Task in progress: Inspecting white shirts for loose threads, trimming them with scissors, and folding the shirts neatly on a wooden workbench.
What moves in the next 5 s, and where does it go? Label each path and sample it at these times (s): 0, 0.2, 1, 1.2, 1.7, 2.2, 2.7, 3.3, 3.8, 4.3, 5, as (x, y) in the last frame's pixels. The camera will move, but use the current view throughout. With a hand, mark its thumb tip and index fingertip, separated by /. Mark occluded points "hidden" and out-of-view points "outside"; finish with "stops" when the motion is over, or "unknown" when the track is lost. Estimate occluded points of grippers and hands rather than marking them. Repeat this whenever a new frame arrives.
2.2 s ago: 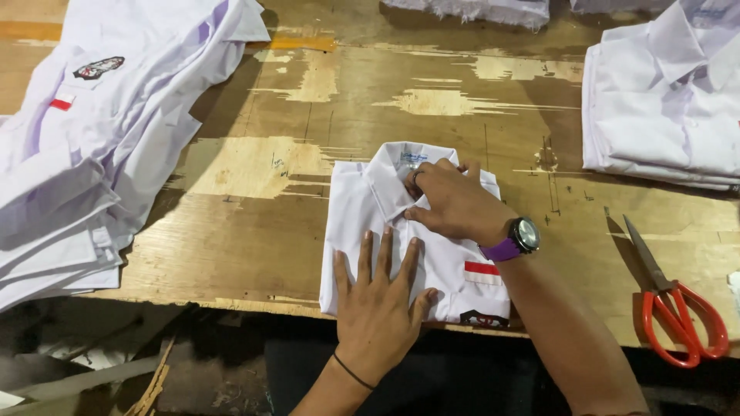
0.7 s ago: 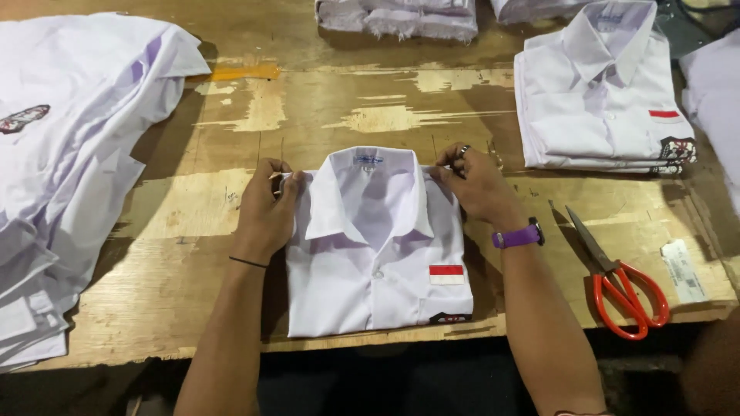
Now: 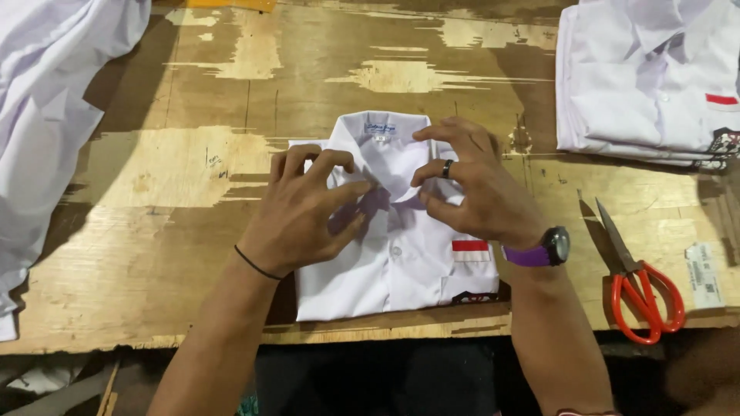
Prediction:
white school shirt with flag patch: (395, 225) (395, 223) (391, 216) (389, 216) (388, 214) (389, 214) stops
left hand: (361, 214)/(365, 193) (364, 224)/(365, 193) (424, 321)/(404, 251) (439, 349)/(427, 274) (469, 352)/(462, 279) (477, 351)/(466, 271) (465, 354)/(477, 276) (427, 327)/(430, 265) (447, 346)/(448, 282) (432, 353)/(447, 283) (405, 248)/(402, 202)
right hand: (422, 198)/(416, 186) (402, 195)/(403, 182) (386, 186)/(390, 175) (386, 184)/(387, 170) (384, 184)/(385, 169) (385, 185)/(385, 171) (384, 184)/(388, 174) (392, 186)/(392, 177) (385, 185)/(388, 170) (383, 181)/(389, 159) (382, 169)/(411, 185)

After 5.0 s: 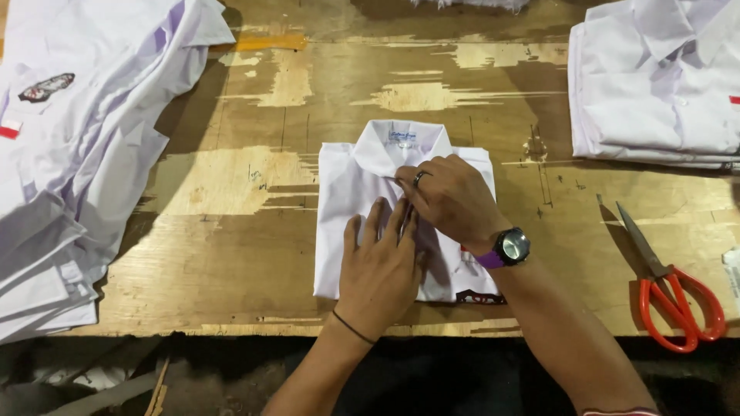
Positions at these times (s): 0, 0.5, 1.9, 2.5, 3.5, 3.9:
white school shirt with flag patch: (407, 217) (408, 217) (404, 223) (407, 220) (409, 202) (411, 191)
left hand: (419, 253)/(416, 210) (428, 252)/(408, 200) (339, 160)/(313, 157) (325, 163)/(310, 140) (324, 187)/(288, 149) (342, 205)/(323, 132)
right hand: (396, 180)/(424, 195) (414, 189)/(413, 186) (471, 159)/(481, 159) (469, 149)/(487, 130) (475, 155)/(494, 127) (469, 162)/(465, 140)

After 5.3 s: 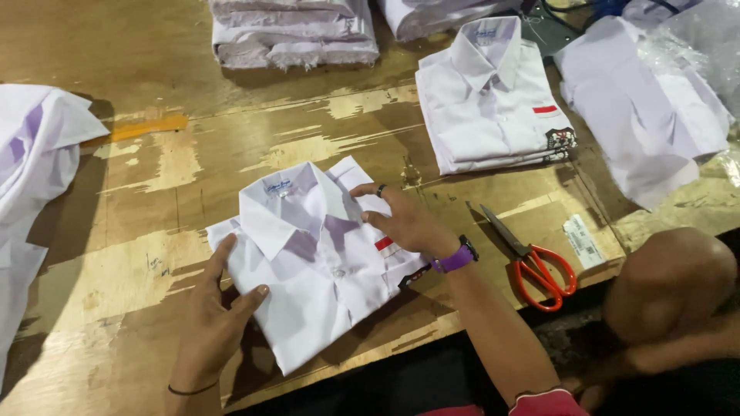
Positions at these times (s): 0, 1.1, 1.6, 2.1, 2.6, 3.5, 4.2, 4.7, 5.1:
white school shirt with flag patch: (324, 257) (505, 91) (507, 89) (507, 88) (499, 94) (502, 102) (521, 114) stops
left hand: (264, 287)/(233, 239) (447, 103)/(443, 48) (463, 108)/(461, 57) (477, 157)/(477, 125) (460, 164)/(465, 144) (458, 173)/(472, 148) (434, 208)/(440, 157) (318, 284)/(284, 244) (239, 338)/(211, 311)
right hand: (369, 215)/(353, 197) (543, 83)/(541, 72) (564, 76)/(562, 70) (577, 84)/(570, 100) (561, 121)/(579, 123) (566, 116)/(574, 119) (530, 160)/(532, 152) (469, 261)/(481, 230) (414, 262)/(427, 228)

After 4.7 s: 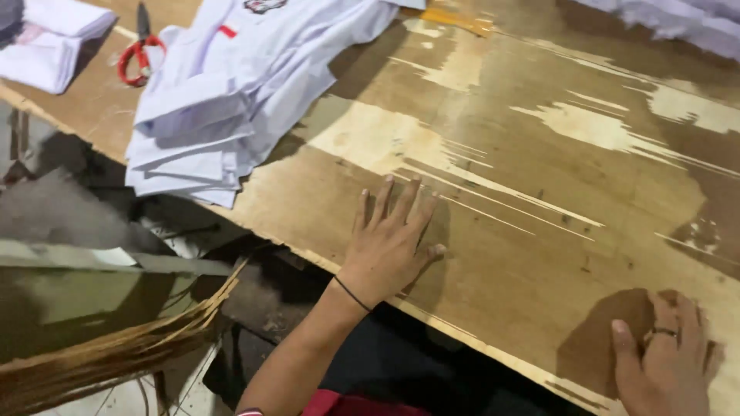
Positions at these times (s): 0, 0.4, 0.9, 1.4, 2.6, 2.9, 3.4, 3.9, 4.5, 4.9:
white school shirt with flag patch: (260, 40) (260, 40) (260, 40) (138, 63) (653, 320) (510, 360) (499, 282) (445, 338) (445, 335) (459, 209)
left hand: (446, 249)/(434, 194) (357, 256)/(346, 218) (78, 183)/(49, 162) (35, 158)/(5, 147) outside/(469, 243) (497, 270)/(529, 191) (423, 177)/(450, 133) (195, 130)/(193, 155) (346, 70)/(339, 89) (414, 37)/(402, 46)
right hand: (621, 323)/(658, 299) (551, 285)/(589, 258) (225, 172)/(191, 135) (108, 127)/(118, 117) outside outside/(633, 257) (598, 229)/(593, 215) outside outside (599, 77)/(611, 74)

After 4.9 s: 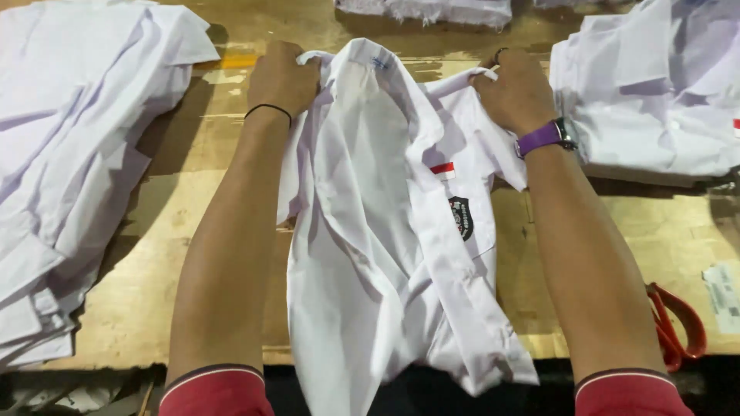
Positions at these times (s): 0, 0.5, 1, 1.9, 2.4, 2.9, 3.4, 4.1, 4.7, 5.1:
white school shirt with flag patch: (393, 220) (384, 209) (393, 239) (393, 266) (378, 275) (396, 270) (392, 249) (401, 245) (397, 236) (396, 236)
left hand: (305, 71)/(296, 81) (310, 121)/(300, 83) (345, 403)/(362, 372) (129, 340)/(105, 325) (164, 378)/(143, 370) (396, 414)/(413, 403) (292, 255)/(301, 232) (413, 120)/(390, 99) (420, 106)/(408, 114) (397, 118)/(389, 116)
right hand: (475, 77)/(483, 73) (497, 124)/(503, 122) (515, 348)/(529, 340) outside (689, 336)/(714, 362) unknown

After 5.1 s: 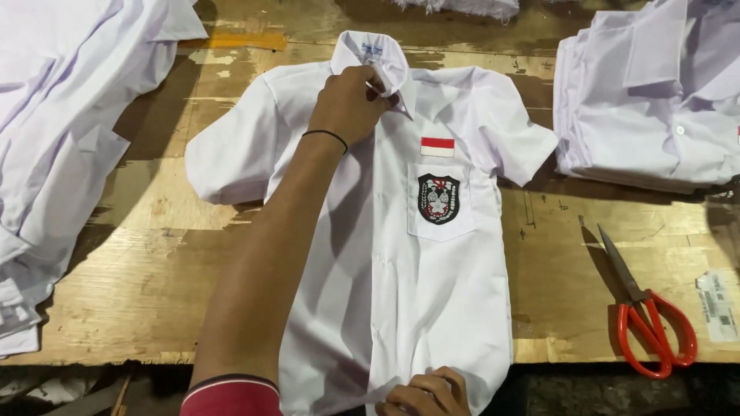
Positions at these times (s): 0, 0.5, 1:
left hand: (392, 99)/(384, 97) (393, 117)/(380, 109) (229, 138)/(217, 128)
right hand: (394, 386)/(384, 408) (389, 404)/(375, 401) (544, 185)/(551, 160)

